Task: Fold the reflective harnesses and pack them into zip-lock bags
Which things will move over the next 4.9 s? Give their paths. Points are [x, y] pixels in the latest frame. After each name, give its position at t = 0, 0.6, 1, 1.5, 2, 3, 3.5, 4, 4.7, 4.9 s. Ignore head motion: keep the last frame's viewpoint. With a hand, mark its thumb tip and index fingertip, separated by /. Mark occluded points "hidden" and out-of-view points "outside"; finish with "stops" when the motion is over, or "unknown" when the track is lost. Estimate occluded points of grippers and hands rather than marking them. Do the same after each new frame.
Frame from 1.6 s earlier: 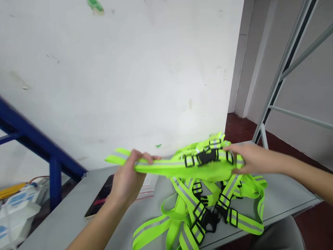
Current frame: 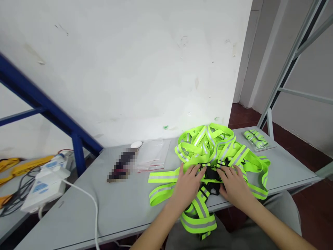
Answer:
neon green reflective harness: [211, 172] [213, 171] [208, 171] [206, 172] [203, 170] [203, 163] [203, 169] [203, 163] [211, 165] [214, 163]
left hand: [198, 179]/[207, 167] [202, 183]/[213, 166] [219, 190]/[224, 181] [205, 179]/[210, 174] [194, 174]/[198, 168] [190, 172]/[200, 174] [176, 161]/[175, 161] [195, 165]/[196, 154] [205, 170]/[215, 162] [206, 169]/[212, 160]
right hand: [222, 182]/[216, 171] [245, 171]/[241, 173] [218, 170]/[213, 172] [212, 173]/[211, 175] [208, 183]/[203, 172] [213, 165]/[204, 157] [213, 173]/[205, 162] [214, 173]/[202, 166] [214, 165]/[215, 161] [218, 163]/[218, 157]

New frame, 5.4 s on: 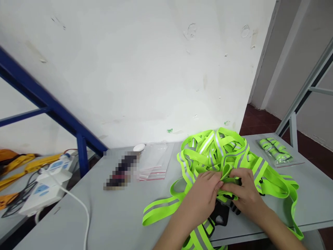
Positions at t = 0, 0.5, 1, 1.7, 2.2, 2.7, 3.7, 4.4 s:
neon green reflective harness: [225, 181] [227, 177] [221, 177] [230, 175] [232, 159] [240, 137] [262, 109] [242, 173]
left hand: [224, 183]/[232, 179] [225, 186]/[230, 169] [214, 181]/[223, 176] [225, 174]/[229, 170] [227, 166]/[220, 149] [228, 166]/[232, 166] [205, 129]/[211, 123] [155, 115]/[163, 112]
right hand: [235, 184]/[221, 186] [233, 179]/[227, 180] [228, 187]/[219, 181] [234, 172]/[231, 173] [243, 164]/[247, 170] [249, 141]/[254, 148] [285, 111]/[277, 111] [285, 187]/[271, 182]

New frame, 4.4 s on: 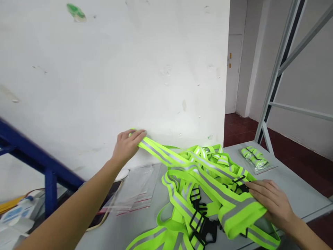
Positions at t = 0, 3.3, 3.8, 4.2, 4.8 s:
neon green reflective harness: [224, 187] [230, 187] [222, 180] [200, 172] [183, 154]
left hand: [139, 141]/[148, 135] [174, 153]/[179, 147] [214, 175]/[224, 177] [197, 170]/[205, 170] [178, 162]/[169, 154]
right hand: [258, 195]/[246, 192] [268, 191]/[257, 189] [233, 174]/[226, 167] [203, 163]/[204, 159] [187, 153]/[189, 145]

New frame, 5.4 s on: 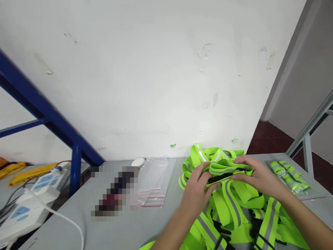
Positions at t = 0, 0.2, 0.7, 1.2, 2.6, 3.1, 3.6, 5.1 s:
neon green reflective harness: [226, 172] [226, 174] [228, 184] [230, 180] [234, 191] [245, 180] [265, 183] outside
left hand: [215, 182]/[213, 176] [209, 182]/[216, 178] [214, 183]/[219, 189] [207, 183]/[223, 174] [219, 191]/[227, 186] [238, 205]/[218, 156] [289, 236]/[280, 207] [276, 242]/outside
right hand: [231, 174]/[231, 166] [234, 181]/[231, 171] [237, 179]/[229, 175] [243, 172]/[237, 169] [237, 192]/[233, 184] [254, 180]/[239, 174] [278, 177]/[261, 172] outside

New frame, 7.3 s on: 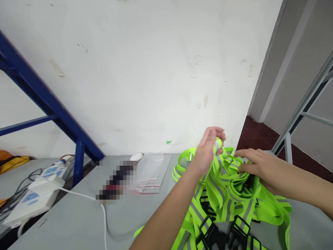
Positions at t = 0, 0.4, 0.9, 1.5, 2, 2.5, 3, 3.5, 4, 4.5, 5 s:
neon green reflective harness: [237, 179] [236, 174] [229, 160] [227, 164] [219, 175] [219, 177] [216, 166] [212, 163] [209, 165] [209, 167] [215, 164]
left hand: [216, 130]/[223, 132] [219, 129]/[234, 126] [225, 165]/[228, 167] [228, 183]/[242, 190] unknown
right hand: [264, 172]/[239, 173] [258, 170]/[237, 171] [239, 154]/[232, 153] [232, 149]/[230, 151] [226, 163]/[219, 160] [224, 170]/[216, 167] [232, 164]/[216, 158] [217, 161]/[213, 152] [219, 160]/[214, 161] [220, 164]/[212, 158] [224, 162]/[219, 158]

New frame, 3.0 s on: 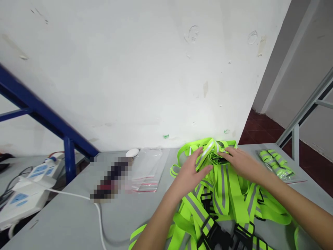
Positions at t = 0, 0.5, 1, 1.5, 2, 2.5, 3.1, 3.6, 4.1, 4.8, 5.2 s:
neon green reflective harness: [219, 163] [214, 159] [211, 161] [210, 163] [217, 161] [221, 156] [215, 153] [217, 160] [212, 168] stops
left hand: [212, 167]/[205, 149] [215, 158]/[213, 149] [215, 171]/[214, 161] [211, 161]/[210, 159] [212, 166]/[199, 143] [223, 168]/[221, 155] [219, 153]/[220, 147] [214, 162]/[216, 150] [208, 161]/[208, 155] [214, 180]/[206, 148] [216, 176]/[211, 155]
right hand: [236, 160]/[218, 154] [220, 157]/[215, 147] [222, 156]/[216, 157] [223, 161]/[213, 154] [227, 159]/[221, 155] [227, 154]/[224, 152] [224, 154]/[216, 152] [219, 163]/[217, 155] [226, 167]/[213, 163] [218, 171]/[215, 162] [215, 168]/[216, 162]

